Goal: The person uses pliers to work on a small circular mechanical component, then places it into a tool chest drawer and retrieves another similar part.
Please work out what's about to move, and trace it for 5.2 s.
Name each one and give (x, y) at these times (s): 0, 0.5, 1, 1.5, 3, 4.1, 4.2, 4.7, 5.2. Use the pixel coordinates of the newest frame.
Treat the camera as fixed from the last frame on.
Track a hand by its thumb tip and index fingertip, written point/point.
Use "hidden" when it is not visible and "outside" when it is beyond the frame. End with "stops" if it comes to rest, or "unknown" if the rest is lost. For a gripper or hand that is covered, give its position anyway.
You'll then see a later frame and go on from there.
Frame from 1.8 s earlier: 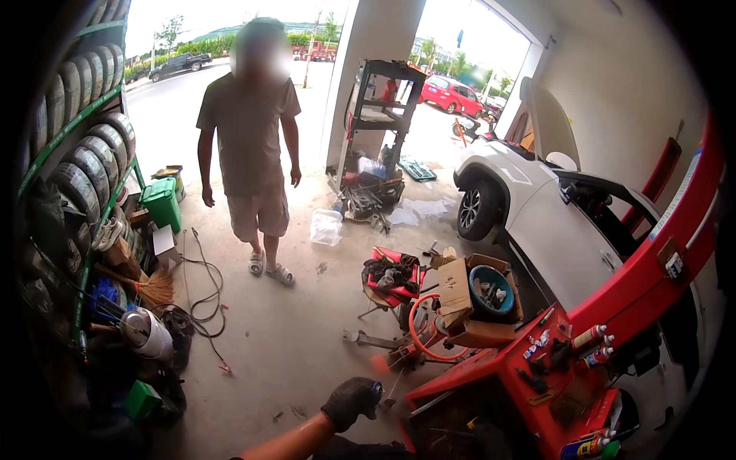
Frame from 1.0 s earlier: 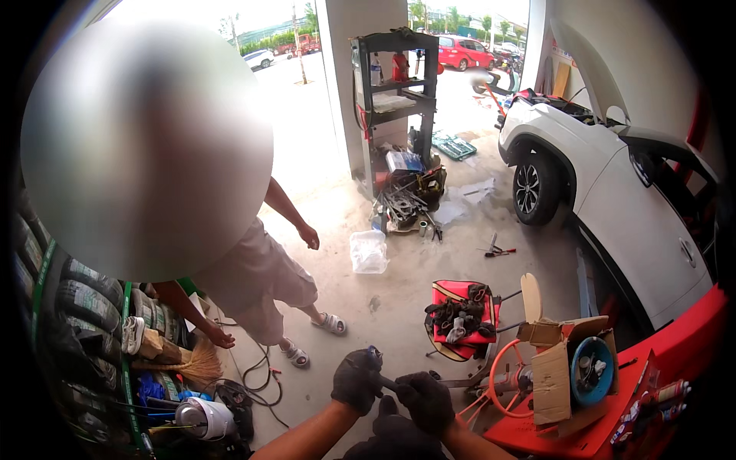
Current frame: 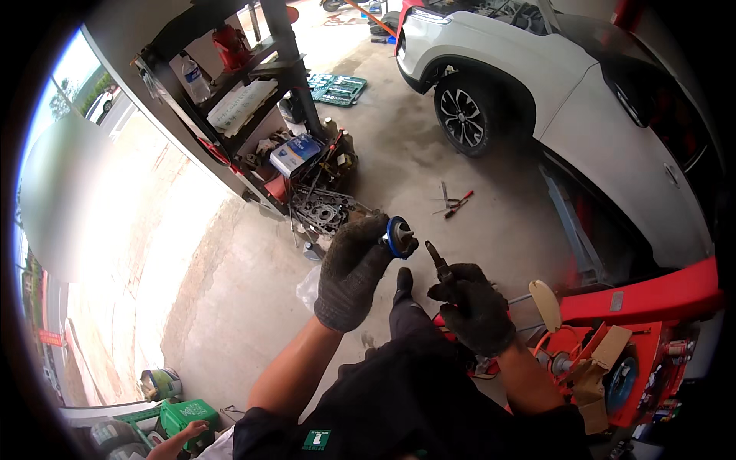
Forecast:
round metal thermostat with blue seal: (398, 237) (411, 76) (408, 21) (425, 4) (434, 0) (454, 5) stops
black-handled cutting pliers: (443, 271) (419, 114) (417, 79) (437, 39) (444, 36) (460, 36) stops
left hand: (388, 247)/(385, 225) (402, 78)/(403, 65) (407, 24)/(404, 19) (421, 8)/outside (422, 13)/outside (447, 11)/(462, 5) stops
right hand: (446, 307)/(437, 289) (434, 143)/(425, 126) (413, 99)/(406, 88) (434, 58)/(429, 40) (479, 41)/(452, 44) (492, 45)/(480, 47) (493, 44)/(480, 46) (494, 41)/(481, 45) (484, 41)/(461, 37)

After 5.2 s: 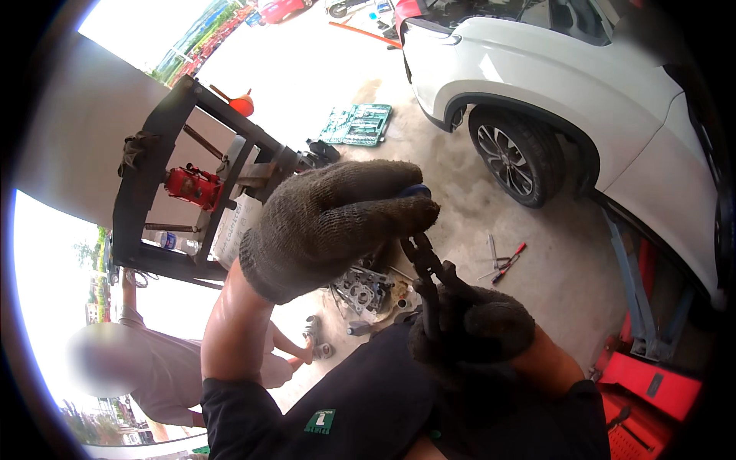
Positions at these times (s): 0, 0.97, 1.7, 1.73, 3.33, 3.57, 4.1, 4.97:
round metal thermostat with blue seal: (415, 197) (404, 219) (435, 222) (439, 217) (356, 31) (358, 21) (359, 4) outside
black-handled cutting pliers: (428, 273) (434, 274) (520, 168) (527, 166) (374, 13) (370, 9) (389, 7) outside
left hand: (393, 229)/(427, 210) (402, 253)/(428, 195) (440, 269)/(435, 183) (444, 263)/(439, 177) (361, 35)/(350, 25) (361, 26)/(352, 16) (361, 8)/outside outside
right hand: (481, 314)/(425, 311) (471, 339)/(417, 320) (449, 236)/(451, 173) (456, 232)/(457, 171) (363, 28)/(363, 29) (362, 19)/(359, 21) (383, 12)/(381, 16) outside/(352, 10)

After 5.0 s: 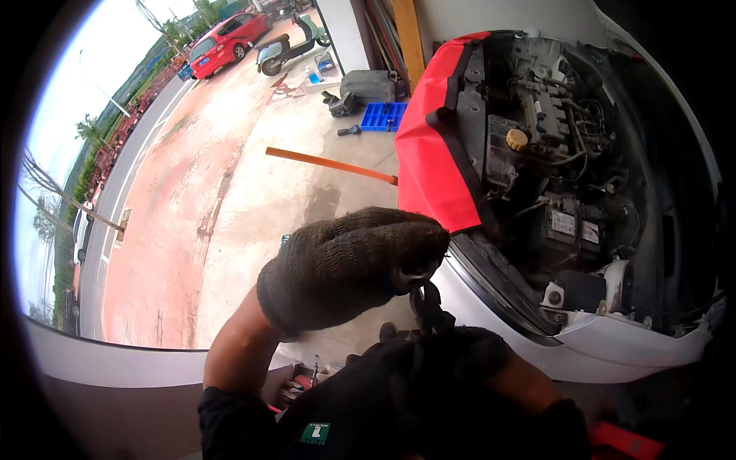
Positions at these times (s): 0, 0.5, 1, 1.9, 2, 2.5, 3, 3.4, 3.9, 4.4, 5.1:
round metal thermostat with blue seal: (415, 271) (433, 286) (431, 270) (425, 286) (422, 291) (421, 304) (421, 308) (412, 301) (401, 293) hidden hidden
black-handled cutting pliers: (430, 317) (435, 329) (439, 315) (438, 337) (437, 342) (433, 337) (429, 343) (432, 340) (419, 324) (411, 317) (405, 324)
left hand: (400, 291)/(426, 247) (426, 320)/(446, 251) (417, 287)/(439, 230) (416, 312)/(435, 251) (414, 309)/(432, 255) (409, 304)/(431, 270) (411, 310)/(430, 277) (416, 315)/(451, 281) (386, 295)/(422, 249) (389, 249)/(411, 248) (379, 241)/(391, 241)
right hand: (461, 371)/(390, 357) (438, 388)/(408, 372) (452, 380)/(405, 351) (444, 407)/(394, 372) (449, 409)/(393, 376) (455, 407)/(390, 377) (433, 396)/(393, 368) (430, 402)/(398, 384) (412, 388)/(387, 358) (403, 355)/(386, 320) (402, 339)/(381, 306)

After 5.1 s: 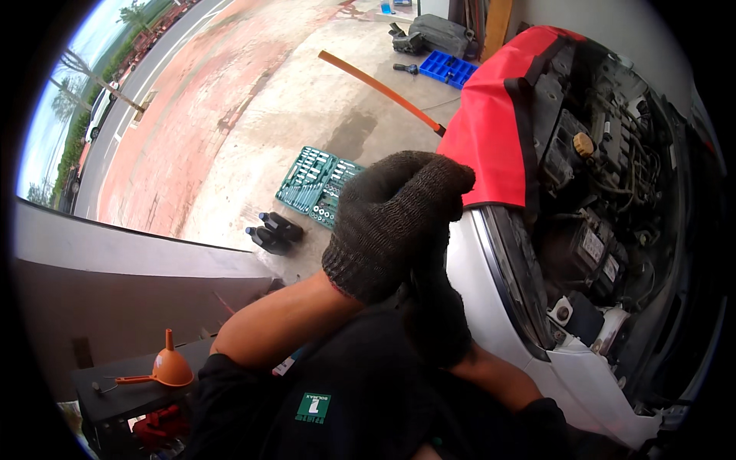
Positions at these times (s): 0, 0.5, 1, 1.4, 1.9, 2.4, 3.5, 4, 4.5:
round metal thermostat with blue seal: hidden (420, 211) (429, 205) (441, 210) (434, 214) (428, 218) (412, 197) (401, 216) (358, 216)
black-handled cutting pliers: (423, 279) (418, 286) (422, 279) (426, 280) (425, 280) (431, 286) (507, 258) (466, 260) (436, 270)
left hand: (450, 173)/(456, 180) (433, 181)/(456, 180) (440, 181)/(463, 169) (444, 171)/(466, 169) (438, 172)/(462, 188) (442, 207)/(442, 194) (434, 213)/(437, 165) (404, 183)/(425, 163) (394, 194)/(389, 155)
right hand: (412, 296)/(405, 250) (405, 344)/(378, 292) (407, 350)/(374, 304) (413, 349)/(384, 301) (409, 336)/(396, 288) (415, 369)/(388, 328) (445, 300)/(456, 259) (458, 279)/(478, 233) (446, 282)/(480, 237)

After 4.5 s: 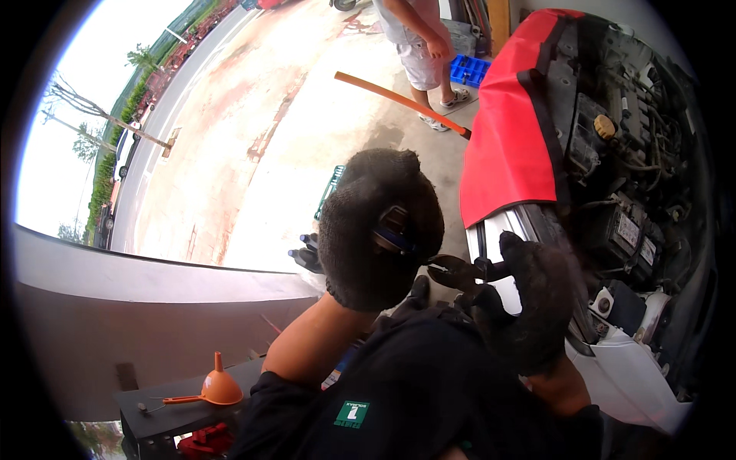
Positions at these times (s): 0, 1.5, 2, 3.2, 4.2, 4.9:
round metal thermostat with blue seal: (392, 232) (414, 219) (413, 237) (425, 239) (394, 222) (409, 225)
black-handled cutting pliers: (471, 276) (477, 262) (463, 266) (466, 271) (455, 292) (476, 274)
left hand: (423, 208)/(414, 172) (395, 164)/(432, 209) (413, 195)/(421, 207) (403, 187)/(420, 213) (361, 156)/(395, 200) (379, 164)/(420, 185)
right hand: (482, 286)/(510, 239) (469, 284)/(492, 243) (470, 285)/(498, 239) (470, 299)/(466, 268) (457, 357)/(427, 321) (457, 305)/(458, 260)

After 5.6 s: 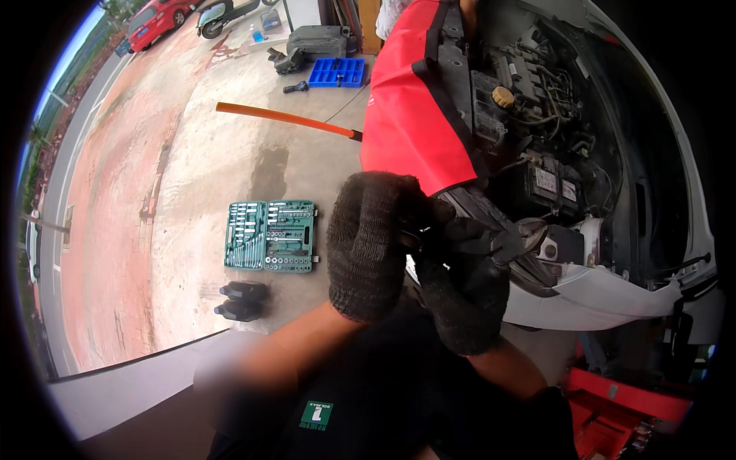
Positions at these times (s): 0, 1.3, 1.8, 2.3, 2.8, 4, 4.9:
round metal thermostat with blue seal: (414, 233) (418, 286) (440, 270) (442, 262) (440, 267) (430, 288) (473, 251)
black-handled cutting pliers: (495, 244) (484, 313) (539, 282) (503, 279) (499, 244) (470, 305) (477, 316)
left hand: (415, 214)/(407, 195) (391, 298)/(433, 251) (435, 297)/(444, 232) (441, 288)/(454, 233) (443, 298)/(458, 229) (431, 306)/(457, 258) (443, 290)/(480, 261)
right hand: (422, 264)/(435, 234) (431, 308)/(445, 281) (471, 277)/(481, 260) (462, 274)/(476, 251) (458, 257)/(468, 235) (462, 325)/(472, 284) (512, 350)/(457, 321)

